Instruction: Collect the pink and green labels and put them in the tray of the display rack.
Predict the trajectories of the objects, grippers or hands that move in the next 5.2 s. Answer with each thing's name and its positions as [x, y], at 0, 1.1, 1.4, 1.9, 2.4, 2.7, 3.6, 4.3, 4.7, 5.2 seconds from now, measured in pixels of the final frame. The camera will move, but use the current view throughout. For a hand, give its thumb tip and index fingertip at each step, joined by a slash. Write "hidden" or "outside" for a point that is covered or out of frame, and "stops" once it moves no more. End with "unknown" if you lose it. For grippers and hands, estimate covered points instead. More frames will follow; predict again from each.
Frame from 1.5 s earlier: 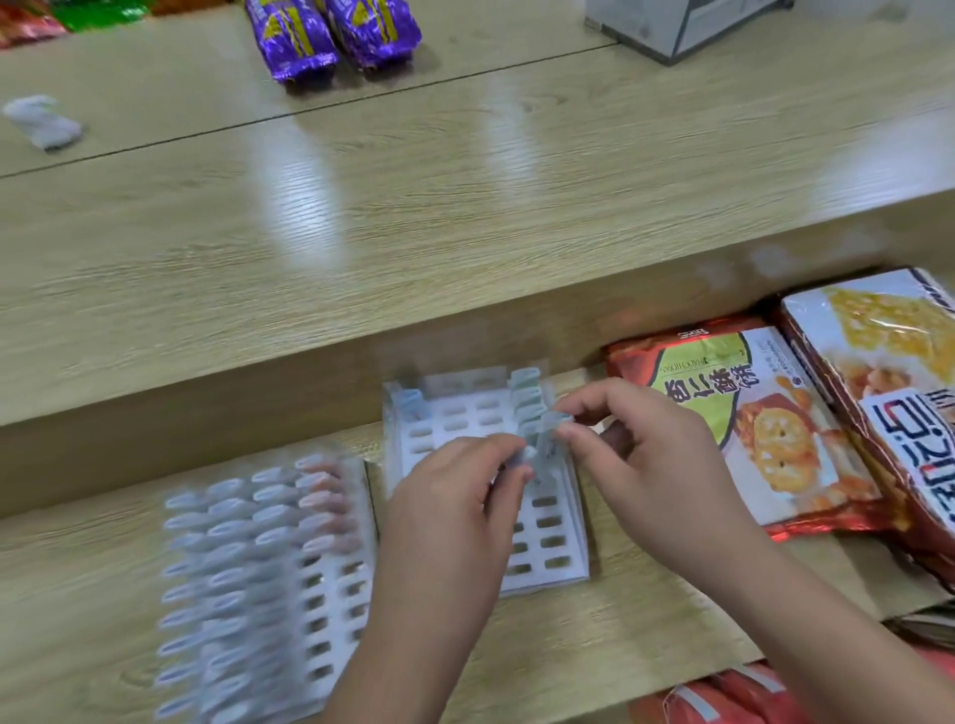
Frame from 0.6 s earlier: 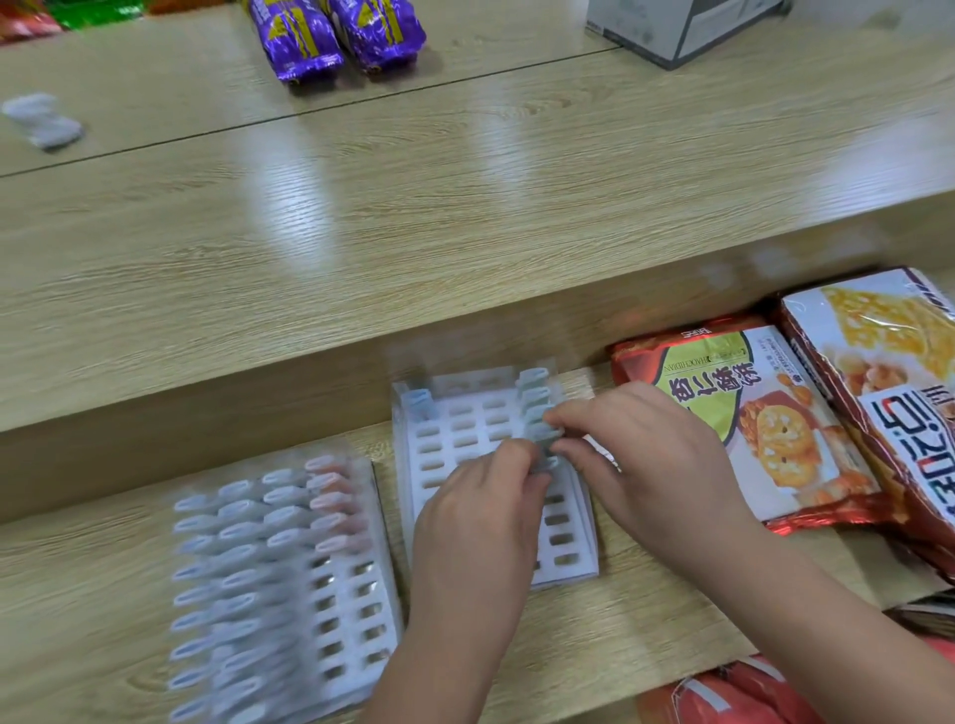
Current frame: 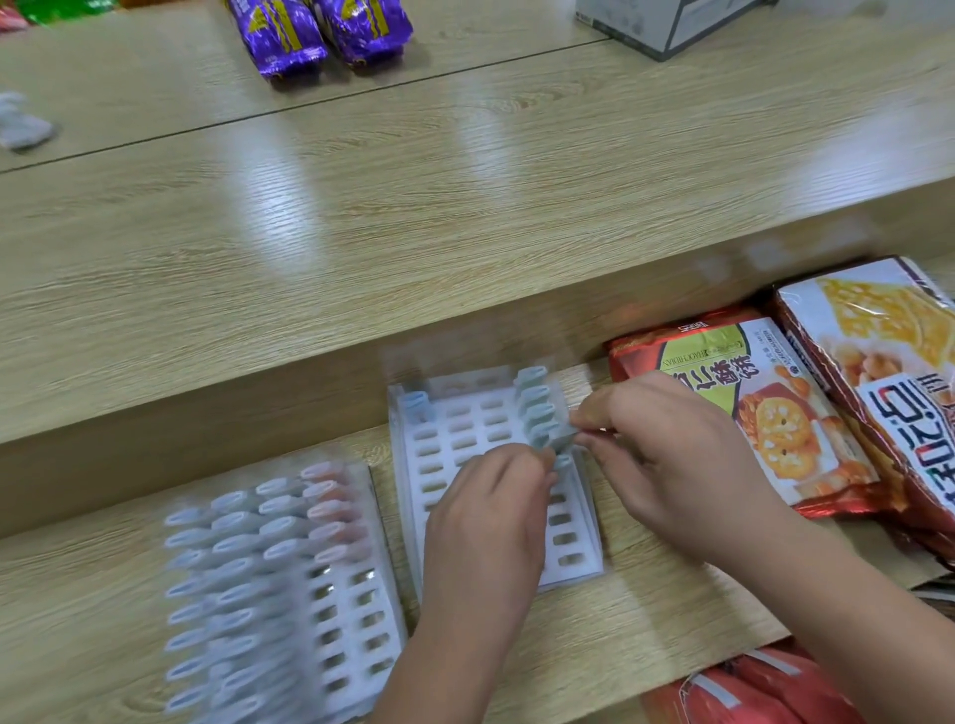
green label: [558, 436] hidden hidden hidden hidden hidden [492, 478] [492, 478] hidden hidden
green label: [557, 461] hidden hidden hidden hidden hidden [500, 498] [500, 498] hidden hidden
white label: hidden [63, 631] [113, 614] [169, 594] [35, 612] [142, 564] [267, 568] hidden hidden hidden
left hand: [546, 471]/[543, 472] [35, 634]/[45, 602] outside [44, 680]/[71, 619] [67, 622]/[66, 627] [114, 583]/[147, 558] [209, 579]/[210, 503] [9, 692]/[11, 621] outside unknown
right hand: [589, 432]/[581, 426] [103, 596]/[99, 582] [78, 649]/[94, 578] [178, 657]/[181, 545] outside/[22, 547] [151, 533]/[119, 518] [286, 569]/[270, 558] [183, 663]/[172, 625] unknown

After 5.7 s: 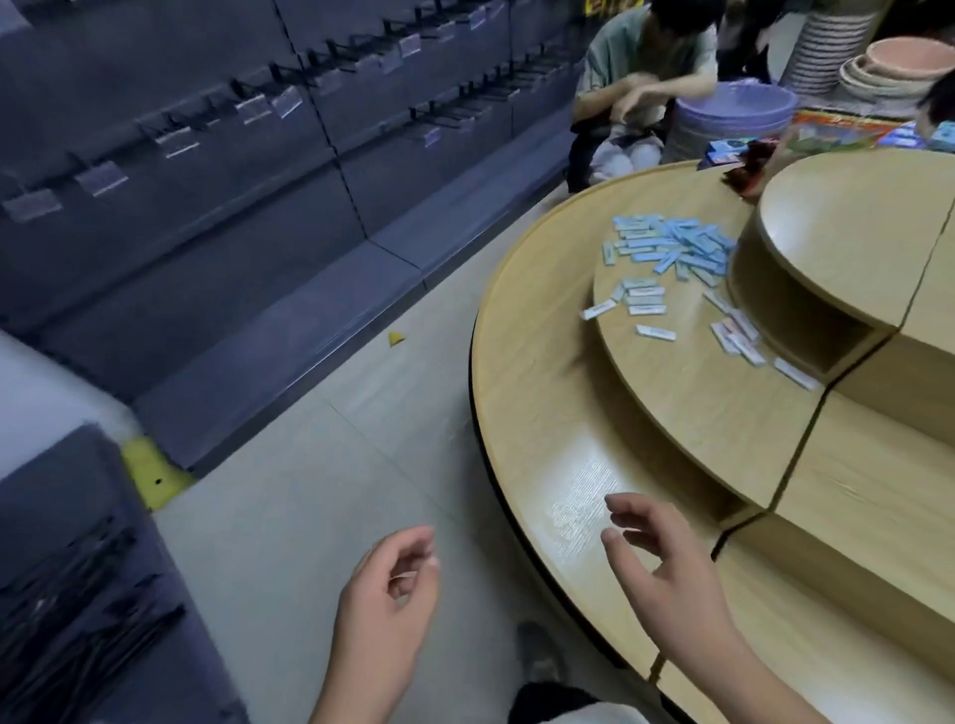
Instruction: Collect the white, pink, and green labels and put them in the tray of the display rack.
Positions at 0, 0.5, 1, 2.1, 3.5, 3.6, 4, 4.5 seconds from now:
pink label: [731, 329] [731, 329] [731, 329] [731, 329] [690, 321] stops
left hand: [433, 569]/[438, 544] [473, 343]/[486, 325] [572, 258]/[591, 247] [670, 284]/[690, 285] [624, 322]/[665, 299] [637, 313]/[671, 292] [655, 236]/[667, 216] [661, 232]/[665, 227]
right hand: [606, 538]/[604, 512] [576, 378]/[586, 353] [602, 305]/[618, 301] [689, 295]/[716, 313] [658, 303]/[693, 320] [660, 304]/[690, 320] [651, 292]/[693, 323] [641, 284]/[679, 314]

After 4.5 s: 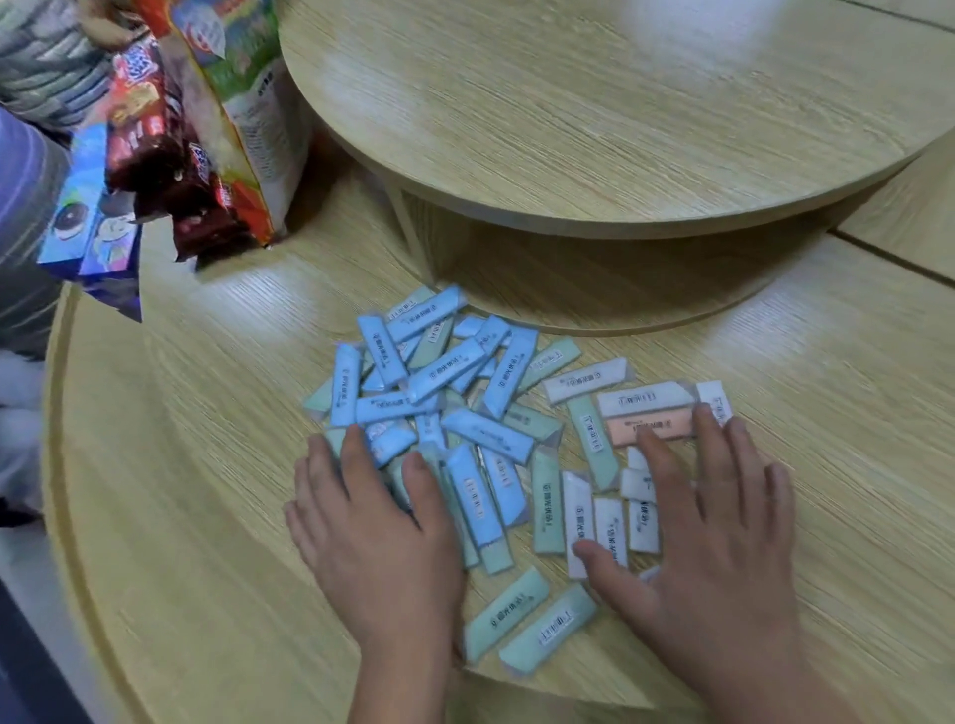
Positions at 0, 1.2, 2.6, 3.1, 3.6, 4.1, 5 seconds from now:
pile of blue, green and white labels: [485, 440] [510, 434] [501, 421] [480, 425] [460, 413] stops
pink label: [651, 427] [698, 379] stops
bunch of white labels: hidden [730, 483] [740, 435] [740, 432] [742, 404] [685, 451] [713, 449]
left hand: [402, 460]/[349, 434] [520, 487]/[425, 439] [647, 518]/[554, 440] [748, 456]/[665, 386] [810, 404]/[775, 362] [696, 405]/[709, 389] [741, 425]/[741, 428]
right hand: [583, 543]/[647, 451] [706, 488]/[765, 392] [688, 447]/[763, 381] [728, 422]/[744, 433] [742, 428]/[718, 413] [804, 475]/[791, 431] [733, 444]/[713, 421]

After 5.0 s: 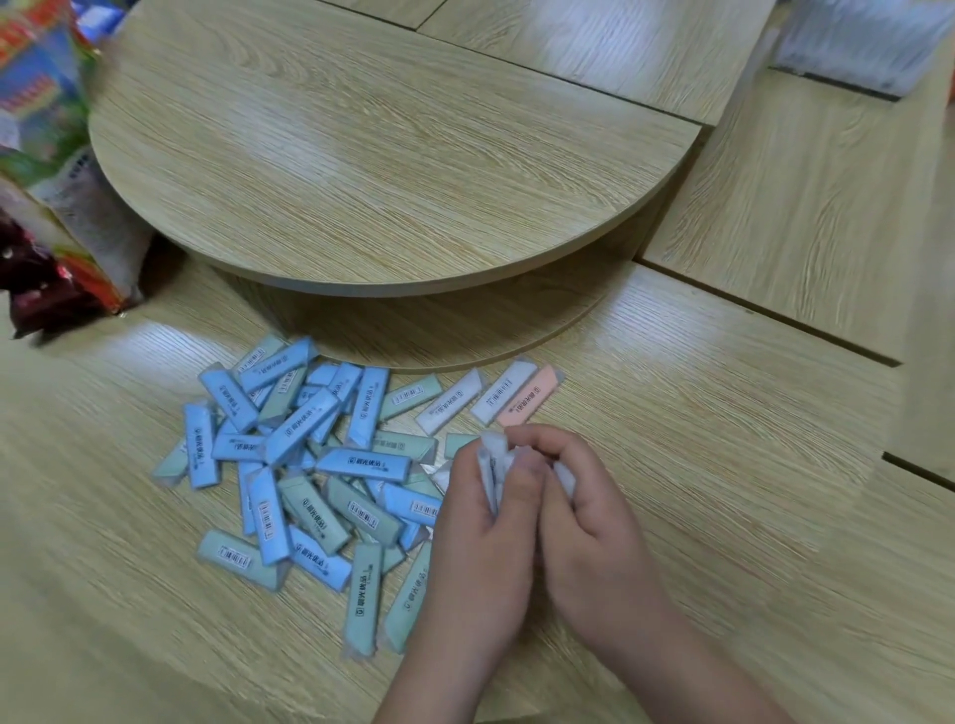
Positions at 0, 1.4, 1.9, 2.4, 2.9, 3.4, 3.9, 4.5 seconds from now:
pile of blue, green and white labels: [321, 470] [321, 470] [321, 470] [321, 470] [321, 470] [321, 470] [321, 470] [325, 451]
pink label: [527, 397] [527, 397] [513, 420] hidden hidden hidden [457, 515] [263, 590]
bunch of white labels: [507, 469] [439, 478] [405, 453] [424, 451] [449, 426] [487, 438] [428, 425] [232, 495]
left hand: [523, 446]/[534, 446] [501, 469]/[479, 453] [444, 456]/[444, 446] [457, 446]/[453, 451] [499, 414]/[470, 411] [549, 455]/[530, 434] [479, 437]/[472, 422] [279, 496]/[281, 487]
right hand: [527, 462]/[503, 444] [513, 400]/[508, 352] [488, 472]/[494, 387] [504, 440]/[526, 408] [503, 430]/[527, 434] [496, 465]/[486, 433] [481, 496]/[480, 349] [349, 701]/[359, 496]

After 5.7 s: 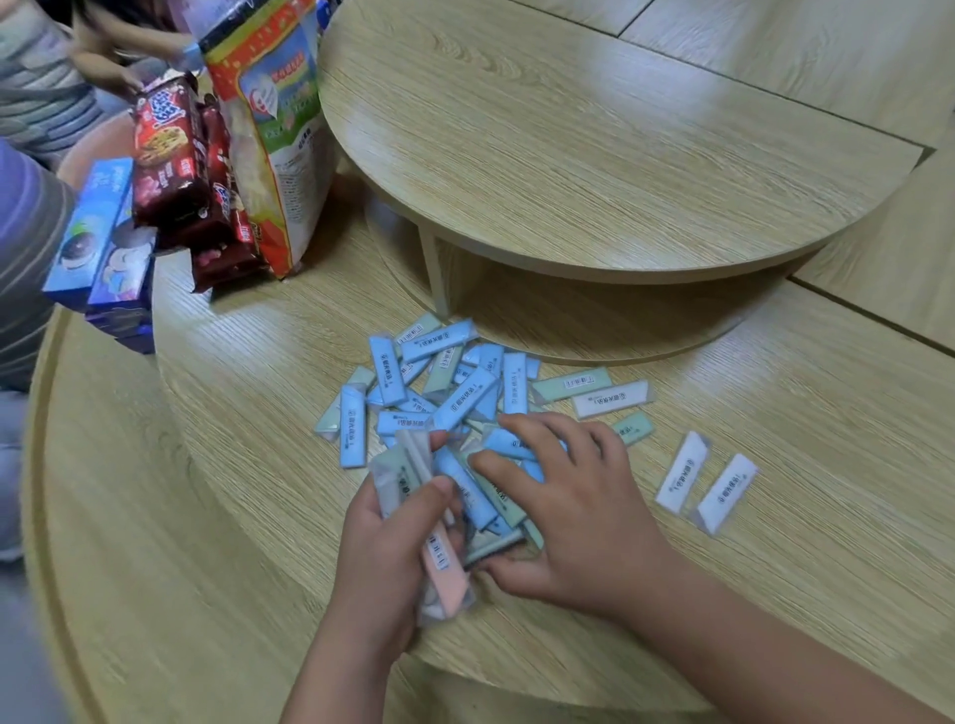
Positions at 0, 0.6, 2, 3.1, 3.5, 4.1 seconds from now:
pile of blue, green and white labels: [455, 411] [435, 397] [411, 380] [411, 380] hidden hidden
pink label: [442, 564] [471, 560] [498, 520] outside outside outside
bunch of white labels: [409, 481] [434, 467] [424, 444] outside outside outside
bunch of green and blue labels: [500, 500] [509, 485] [568, 444] outside outside outside
left hand: [452, 488]/[454, 443] [475, 471]/[469, 454] [472, 435]/[460, 401] outside outside outside
right hand: [483, 559]/[482, 465] [498, 529]/[480, 443] [547, 435]/[538, 404] outside outside outside

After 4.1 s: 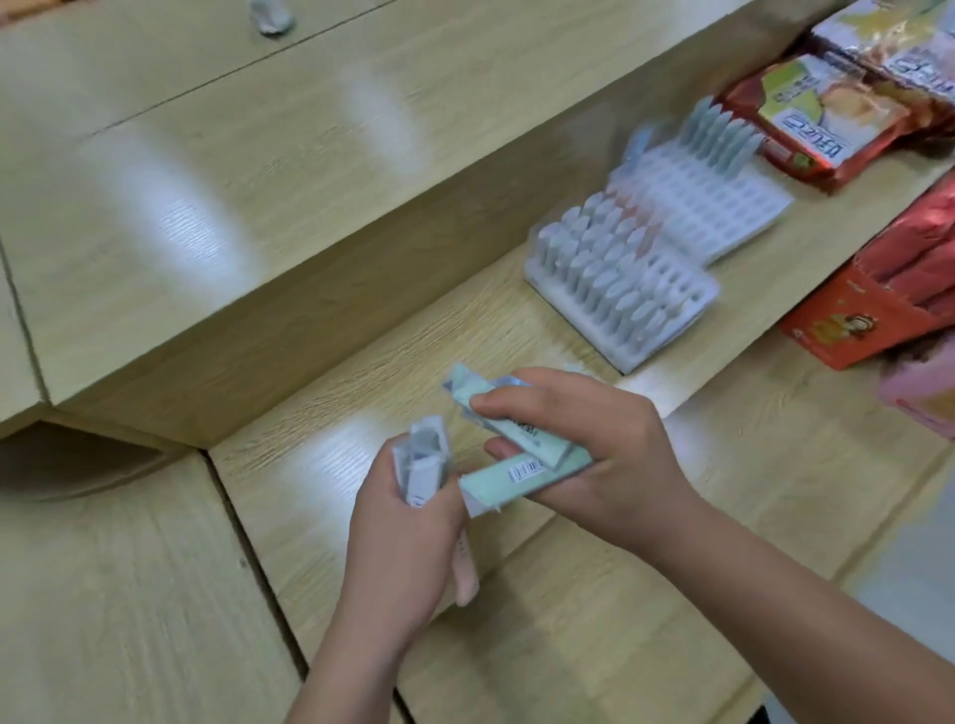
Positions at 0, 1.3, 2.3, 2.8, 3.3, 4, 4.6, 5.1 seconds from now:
pink label: [464, 570] hidden hidden hidden [495, 406] stops
bunch of white labels: [424, 463] [416, 382] stops
bunch of green and blue labels: [516, 443] [475, 355] [471, 326] [464, 364] stops
green label: hidden hidden hidden [459, 279] [753, 93] [801, 103] [788, 122] [777, 137]
green label: hidden hidden [480, 335] [470, 339] [697, 123] [807, 84] [820, 101] [794, 137]
left hand: [471, 471]/[455, 469] [440, 367]/[394, 365] [490, 348]/[470, 373] [468, 352]/[458, 358] [662, 183]/[668, 157] [771, 141]/[789, 116] [787, 148]/[783, 141] [765, 177]/[759, 167]
right hand: [492, 438]/[481, 396] [481, 379]/[464, 321] [490, 318]/[480, 289] [456, 285]/[460, 286] [741, 102]/[743, 94] [793, 126]/[784, 109] [785, 140]/[762, 136] [778, 155]/[766, 145]

